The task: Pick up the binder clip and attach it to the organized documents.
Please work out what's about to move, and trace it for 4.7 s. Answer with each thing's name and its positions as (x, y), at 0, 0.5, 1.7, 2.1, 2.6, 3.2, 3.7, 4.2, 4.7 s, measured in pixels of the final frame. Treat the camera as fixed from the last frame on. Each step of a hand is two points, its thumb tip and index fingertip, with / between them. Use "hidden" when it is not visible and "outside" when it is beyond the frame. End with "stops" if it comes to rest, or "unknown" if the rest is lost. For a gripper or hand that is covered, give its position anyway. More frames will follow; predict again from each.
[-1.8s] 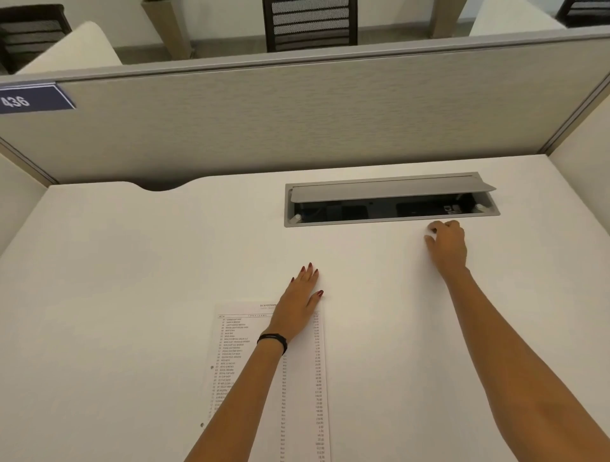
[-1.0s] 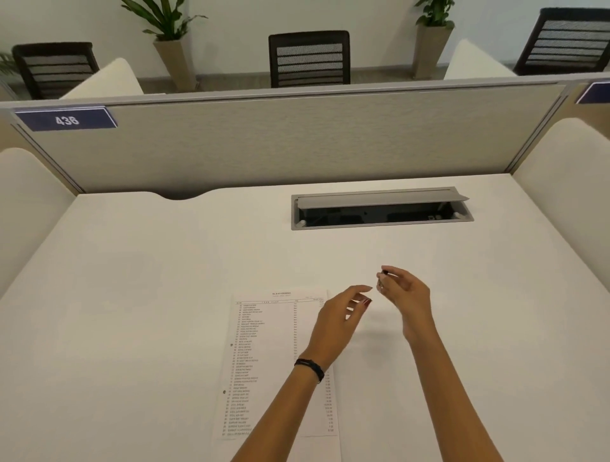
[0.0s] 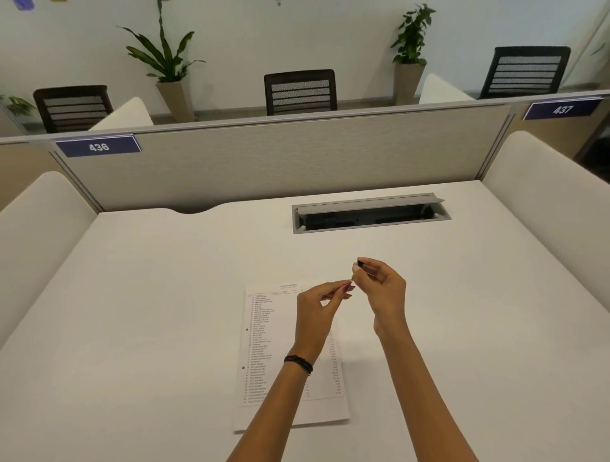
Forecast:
black binder clip: (359, 265) (354, 272) (334, 288) (335, 288) (333, 292) (331, 295) (328, 293) (322, 291) (310, 293)
left hand: (346, 287)/(350, 277) (339, 296)/(343, 284) (313, 292)/(311, 275) (313, 287)/(313, 273) (312, 285)/(313, 276) (324, 293)/(333, 281) (327, 294)/(340, 287) (321, 286)/(329, 280) (308, 288)/(316, 284)
right hand: (356, 266)/(361, 258) (350, 273)/(355, 264) (336, 287)/(339, 281) (337, 289)/(340, 281) (336, 295)/(337, 285) (334, 295)/(336, 285) (329, 300)/(328, 291) (332, 292)/(332, 288) (315, 296)/(316, 289)

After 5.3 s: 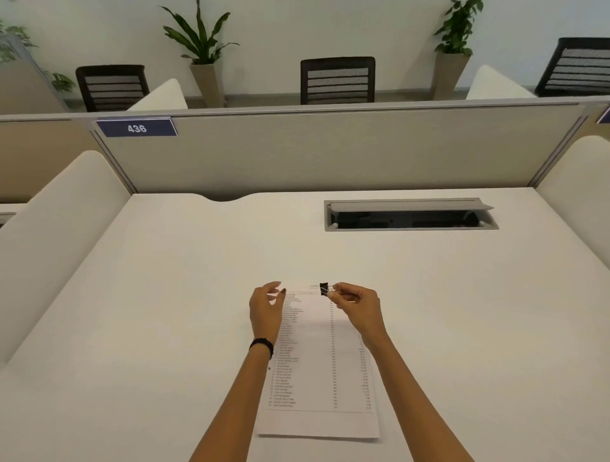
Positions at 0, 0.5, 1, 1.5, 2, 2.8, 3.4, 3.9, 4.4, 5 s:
black binder clip: (324, 289) (305, 293) (306, 298) (306, 298) (306, 298) (316, 274) (324, 274) (323, 278) (318, 274) (281, 250)
stack of printed documents: (319, 354) (319, 354) (319, 354) (318, 354) (318, 353) (322, 350) (320, 357) (319, 363) (321, 365) (342, 329)
left hand: (285, 290)/(282, 283) (281, 290)/(271, 287) (281, 289)/(274, 291) (277, 283)/(277, 296) (279, 281)/(283, 293) (299, 272)/(301, 283) (310, 273)/(314, 282) (315, 275)/(315, 284) (306, 272)/(308, 282) (274, 255)/(283, 264)
right hand: (327, 294)/(331, 290) (308, 298)/(312, 292) (310, 303)/(313, 296) (310, 305)/(313, 296) (310, 305)/(314, 297) (322, 277)/(323, 272) (330, 276)/(330, 270) (328, 278)/(327, 271) (340, 275)/(342, 257) (376, 313)/(373, 300)

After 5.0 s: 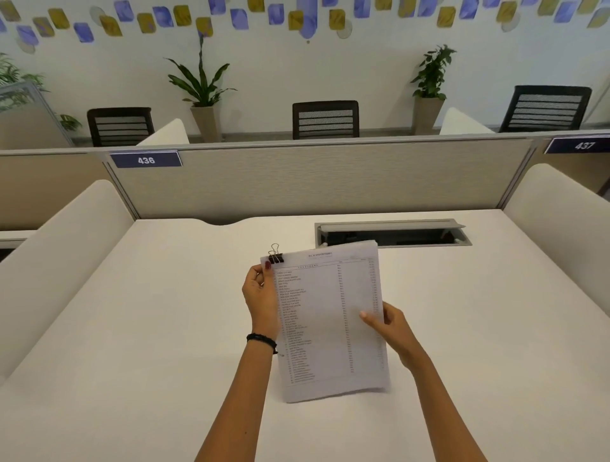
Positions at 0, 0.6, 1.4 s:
black binder clip: (275, 257) (289, 233) (264, 221)
stack of printed documents: (330, 324) (334, 306) (297, 275)
left hand: (270, 261)/(277, 270) (289, 291)/(291, 288) (258, 291)/(254, 286)
right hand: (360, 312)/(357, 302) (366, 313)/(365, 306) (333, 289)/(333, 282)

